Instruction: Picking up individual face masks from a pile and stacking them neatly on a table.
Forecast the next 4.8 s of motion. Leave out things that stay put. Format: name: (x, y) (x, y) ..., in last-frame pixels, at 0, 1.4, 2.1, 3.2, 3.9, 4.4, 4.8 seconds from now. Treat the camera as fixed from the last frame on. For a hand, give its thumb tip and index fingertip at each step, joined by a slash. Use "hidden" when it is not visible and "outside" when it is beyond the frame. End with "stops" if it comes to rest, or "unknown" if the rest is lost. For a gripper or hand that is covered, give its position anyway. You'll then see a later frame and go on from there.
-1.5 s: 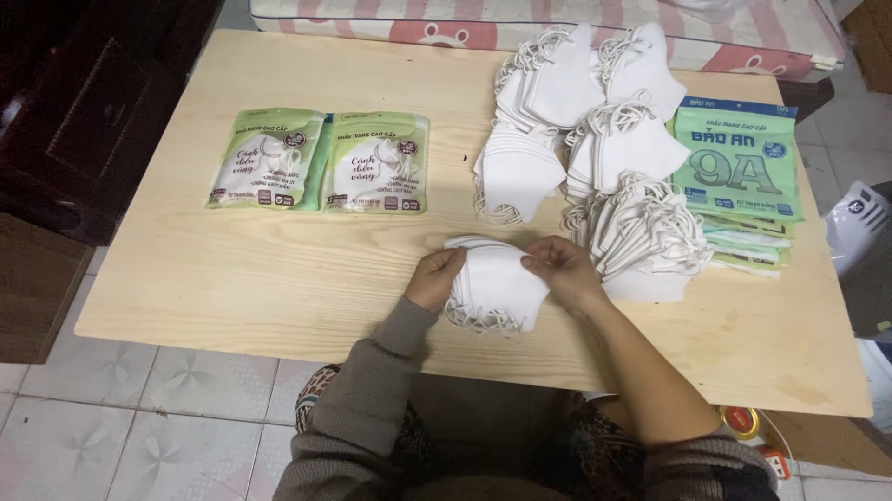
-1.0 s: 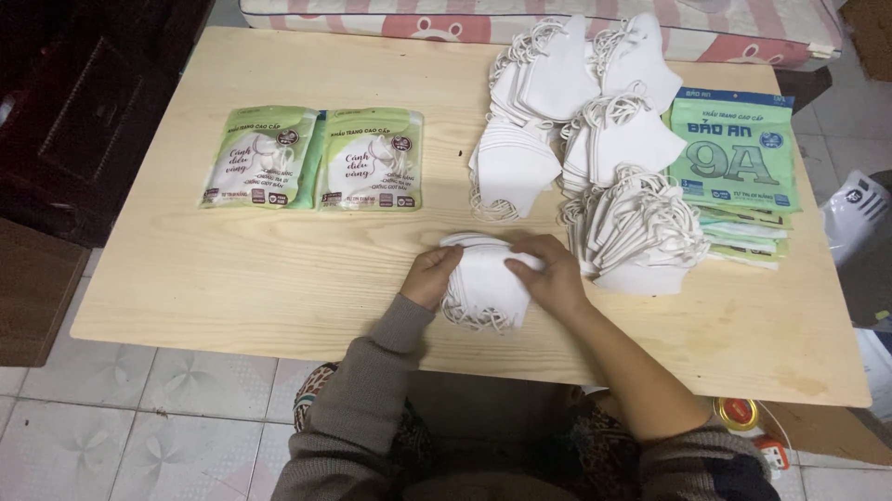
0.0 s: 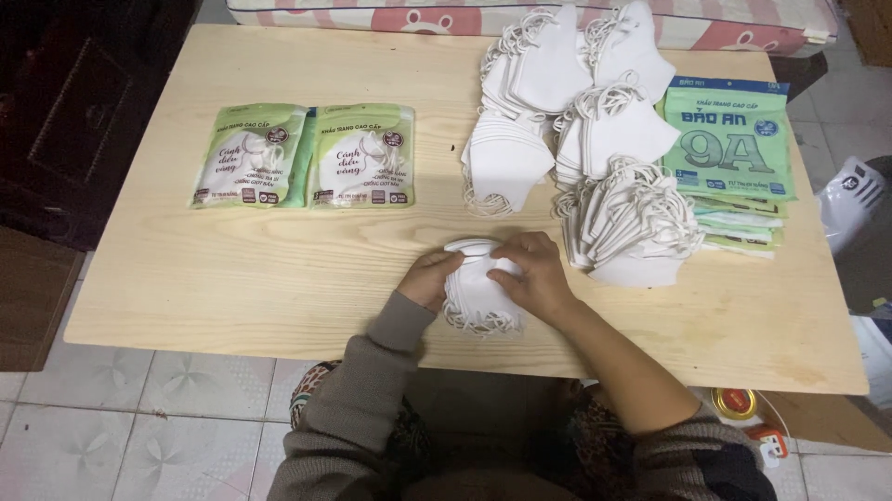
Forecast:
stack of white face masks: (479, 285) (497, 294) (490, 281) (485, 281) (494, 277) (492, 276) (478, 281)
white face mask: hidden hidden hidden hidden (498, 167) (499, 177) (511, 249)
left hand: (463, 253)/(468, 261) (484, 264)/(488, 261) (474, 257)/(476, 256) (470, 253)/(472, 250) (472, 249)/(475, 246) (467, 250)/(470, 247) (468, 242)/(470, 235)
right hand: (489, 271)/(491, 255) (488, 271)/(493, 260) (515, 183)/(521, 156) (492, 258)/(493, 257) (512, 174)/(521, 142) (526, 163)/(525, 156) (540, 223)/(533, 215)

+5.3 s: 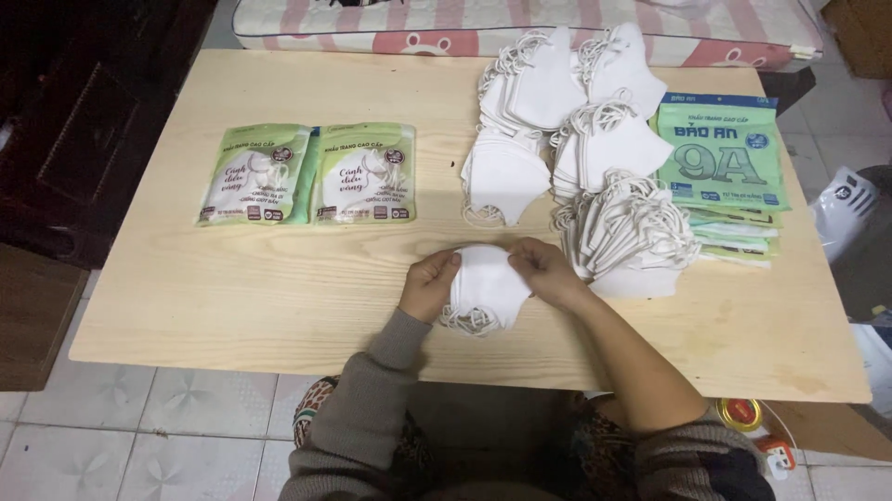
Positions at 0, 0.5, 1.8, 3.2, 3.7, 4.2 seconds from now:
stack of white face masks: (485, 289) (425, 247) (452, 273) (474, 289) stops
white face mask: hidden hidden hidden (496, 210) (496, 210) (517, 229)
left hand: (458, 253)/(467, 250) (375, 224)/(375, 204) (422, 243)/(429, 230) (454, 256)/(458, 264) (453, 256)/(455, 259) (446, 256)/(454, 259)
right hand: (517, 258)/(511, 253) (505, 245)/(508, 231) (513, 223)/(514, 196) (495, 270)/(494, 258) (502, 219)/(522, 186) (536, 222)/(543, 210)

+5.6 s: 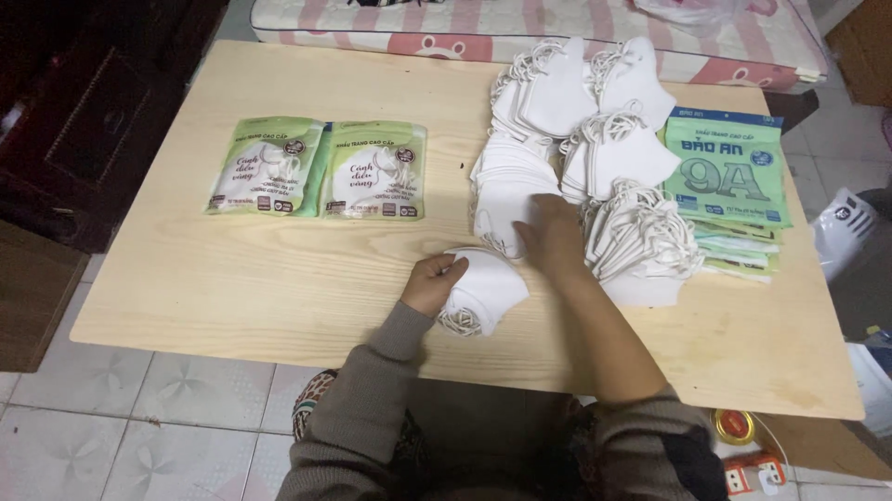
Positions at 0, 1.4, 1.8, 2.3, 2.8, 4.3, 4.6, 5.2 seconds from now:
white face mask: hidden (505, 208) (507, 210) (523, 212) (495, 277) hidden hidden hidden
left hand: (467, 258)/(471, 260) (464, 260)/(471, 264) (464, 255)/(471, 259) (461, 257)/(466, 260) (452, 245)/(467, 252) (465, 260)/(465, 251) (461, 257)/(465, 241) (463, 264)/(475, 251)
right hand: (516, 224)/(533, 198) (526, 217)/(538, 184) (528, 214)/(539, 198) (542, 213)/(556, 199) (517, 257)/(515, 258) (510, 255)/(509, 255) (524, 207)/(528, 188) (530, 200)/(531, 201)

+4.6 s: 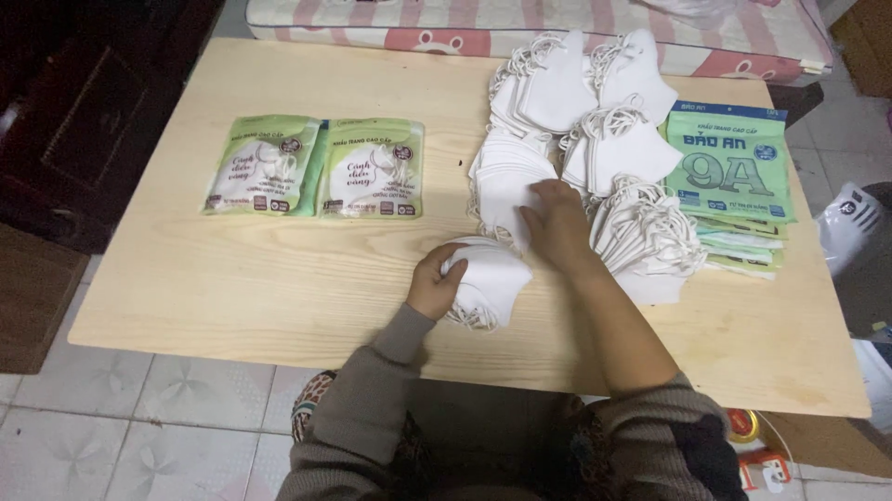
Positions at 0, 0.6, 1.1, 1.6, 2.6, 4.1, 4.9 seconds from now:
stack of white face masks: (489, 280) (487, 276) (467, 278) (481, 277) stops
white face mask: (509, 198) (507, 198) (507, 266) (487, 275) hidden hidden hidden
white face mask: hidden hidden (511, 194) (511, 194) (523, 203) (490, 277) hidden
right hand: (526, 207)/(530, 187) (532, 199)/(533, 200) (533, 240)/(533, 222) (527, 200)/(530, 179) (567, 193)/(575, 189) (524, 228)/(546, 199) (536, 205)/(544, 192)

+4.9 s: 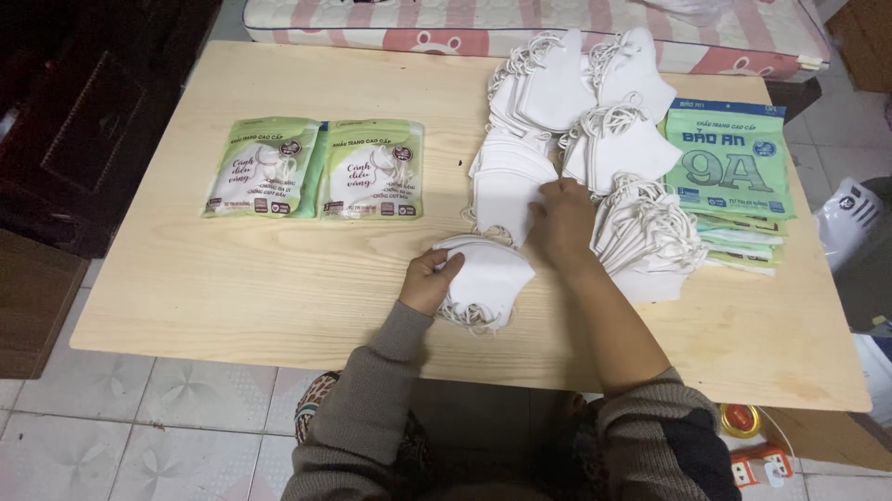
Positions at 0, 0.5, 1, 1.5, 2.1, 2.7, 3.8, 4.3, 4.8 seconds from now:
white face mask: (505, 203) (505, 205) (504, 205) (498, 272) (490, 278) hidden hidden hidden hidden
white face mask: hidden hidden hidden (503, 201) (503, 201) (500, 205) (487, 274) (486, 279) hidden
right hand: (534, 206)/(542, 193) (533, 211)/(539, 196) (537, 192)/(539, 193) (525, 248)/(523, 239) (521, 218)/(521, 206) (528, 195)/(532, 190) (506, 255)/(506, 248) (518, 233)/(518, 229) (525, 207)/(533, 188)

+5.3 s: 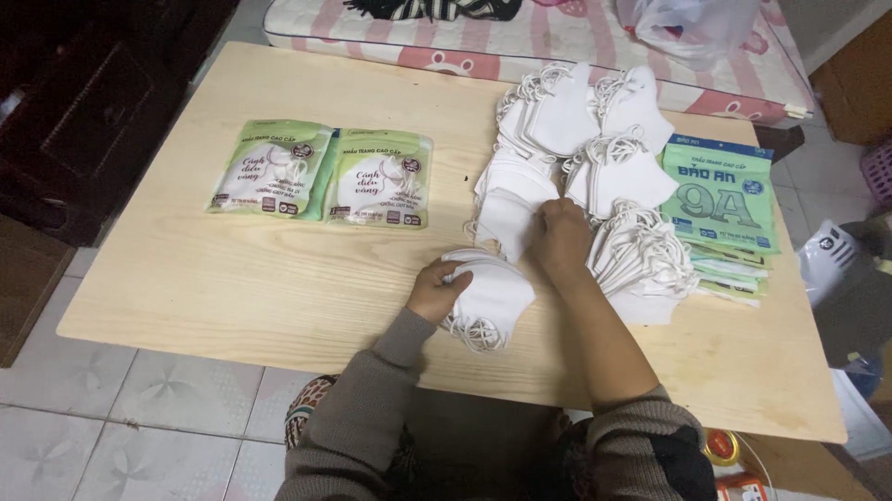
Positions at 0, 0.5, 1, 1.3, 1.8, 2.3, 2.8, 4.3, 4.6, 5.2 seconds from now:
stack of white face masks: (486, 296) (488, 295) (487, 293) (492, 294) (518, 270) (520, 285) (518, 290) (465, 288) (470, 295) (484, 302)
white face mask: (506, 223) (509, 220) (508, 221) (513, 221) (531, 276) hidden hidden hidden hidden hidden
white face mask: hidden hidden hidden hidden hidden hidden (506, 225) (506, 225) (503, 232) (485, 298)
left hand: (471, 270)/(471, 264) (472, 270)/(473, 263) (471, 268)/(472, 262) (468, 268)/(469, 262) (496, 228)/(496, 218) (486, 251)/(494, 240) (498, 266)/(499, 246) (444, 276)/(452, 259) (455, 280)/(463, 269) (462, 269)/(471, 270)
right hand: (540, 219)/(543, 218) (542, 214)/(545, 217) (531, 226)/(538, 207) (537, 221)/(543, 214) (555, 274)/(564, 264) (547, 279)/(552, 272) (539, 280)/(543, 270) (518, 253)/(538, 217) (536, 225)/(542, 222) (499, 276)/(505, 269)

